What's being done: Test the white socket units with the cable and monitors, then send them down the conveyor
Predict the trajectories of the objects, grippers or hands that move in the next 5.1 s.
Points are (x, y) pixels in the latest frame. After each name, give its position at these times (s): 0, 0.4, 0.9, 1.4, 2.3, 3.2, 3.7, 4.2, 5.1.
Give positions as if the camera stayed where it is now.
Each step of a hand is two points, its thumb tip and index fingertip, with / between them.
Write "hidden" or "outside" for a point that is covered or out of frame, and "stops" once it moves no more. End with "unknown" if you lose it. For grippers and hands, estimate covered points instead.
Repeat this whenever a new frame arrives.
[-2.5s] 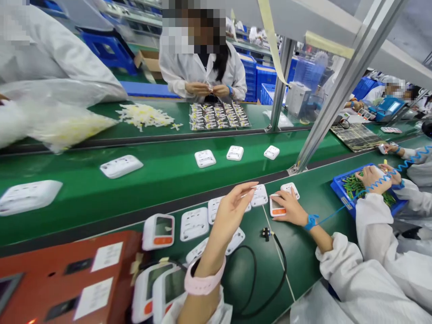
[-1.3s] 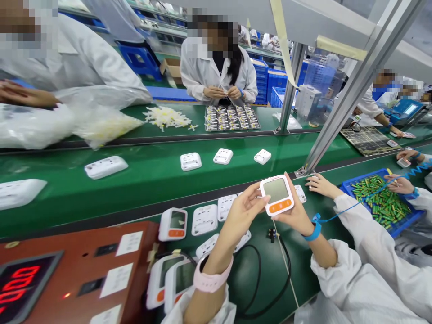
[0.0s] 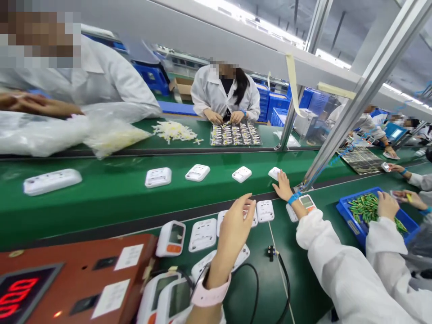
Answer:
white monitor with orange buttons: (307, 204) (307, 204) (307, 204) (296, 212) (248, 201) (245, 203) stops
black test cable with connector: (288, 286) (288, 285) (292, 236) (303, 236) (286, 246) (268, 252) (269, 253) (268, 252) (263, 247)
left hand: (253, 200)/(252, 195) (249, 196)/(247, 193) (288, 210)/(283, 205) (295, 227)/(295, 201) (236, 195)/(253, 182) (220, 190)/(241, 176) stops
right hand: (274, 184)/(275, 172) (269, 259)/(267, 237) (307, 202)/(306, 197) (307, 203)/(301, 201) (285, 205)/(283, 192) (352, 202)/(345, 202) (314, 198)/(306, 198) unknown

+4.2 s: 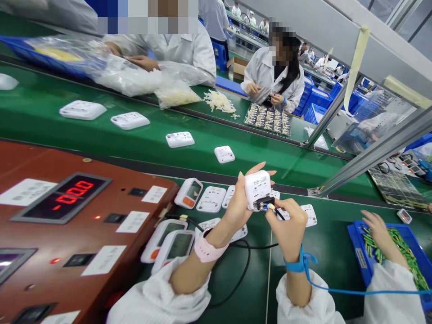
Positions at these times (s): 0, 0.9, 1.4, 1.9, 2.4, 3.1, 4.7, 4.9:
white monitor with orange buttons: (258, 190) (257, 189) (276, 193) (268, 184) (272, 187) (270, 192) (265, 178) (256, 160)
black test cable with connector: (264, 246) (261, 246) (272, 241) (268, 241) (268, 245) (271, 248) (276, 249) (282, 247)
left hand: (243, 169)/(265, 163) (242, 168)/(264, 163) (277, 192)/(276, 172) (279, 192)/(273, 183) (282, 196)/(276, 188) (281, 205)/(270, 174) (284, 176)/(279, 179) (275, 163)/(271, 162)

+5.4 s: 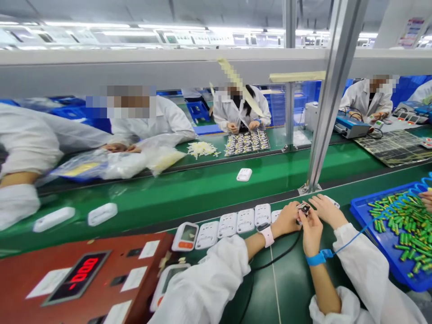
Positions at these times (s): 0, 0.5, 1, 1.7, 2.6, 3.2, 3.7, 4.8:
white monitor with orange buttons: (276, 209) (245, 202) (205, 212) (186, 217) (189, 217) (203, 210) (221, 202) (241, 199)
black test cable with connector: (282, 255) (267, 257) (245, 259) (242, 264) (241, 265) (242, 264) (243, 260) (258, 256)

